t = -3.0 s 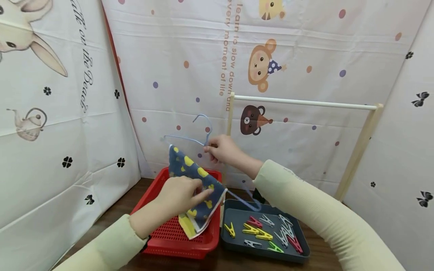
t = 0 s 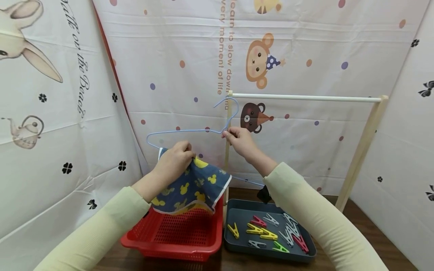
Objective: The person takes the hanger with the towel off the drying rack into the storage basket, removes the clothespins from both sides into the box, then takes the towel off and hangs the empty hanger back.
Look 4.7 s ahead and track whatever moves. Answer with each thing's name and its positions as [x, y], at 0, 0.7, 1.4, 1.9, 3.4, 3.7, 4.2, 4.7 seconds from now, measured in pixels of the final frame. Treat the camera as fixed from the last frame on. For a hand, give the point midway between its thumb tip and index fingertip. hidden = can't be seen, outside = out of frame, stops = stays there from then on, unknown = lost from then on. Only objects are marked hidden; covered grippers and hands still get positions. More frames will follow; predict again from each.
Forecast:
light blue wire hanger: [216, 145] [210, 154] [213, 160] [221, 169] [247, 171] [249, 171] [254, 171] [265, 169]
blue and yellow patterned towel: [192, 184] [188, 182] [187, 172] [181, 166] [180, 189] [183, 196] [182, 203] [184, 207]
left hand: [194, 156] [190, 149] [183, 140] [171, 130] [179, 158] [184, 165] [183, 173] [185, 180]
right hand: [224, 135] [216, 146] [217, 154] [225, 162] [254, 162] [257, 161] [262, 161] [274, 158]

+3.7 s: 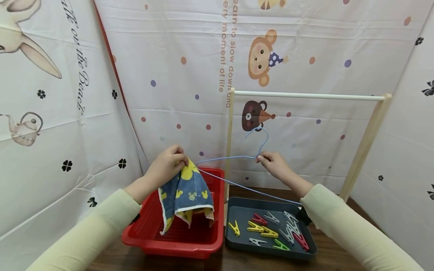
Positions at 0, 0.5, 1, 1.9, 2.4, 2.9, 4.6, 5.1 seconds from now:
light blue wire hanger: [251, 169] [256, 169] [267, 167] [295, 161] [312, 153] [321, 146] [329, 137] [326, 138]
blue and yellow patterned towel: [184, 194] [183, 201] [186, 205] [189, 213] stops
left hand: [185, 164] [184, 171] [186, 178] [189, 198] [193, 191] [186, 186] [180, 193] [179, 195]
right hand: [259, 160] [263, 159] [276, 157] [306, 149] [325, 141] [335, 133] [344, 123] unknown

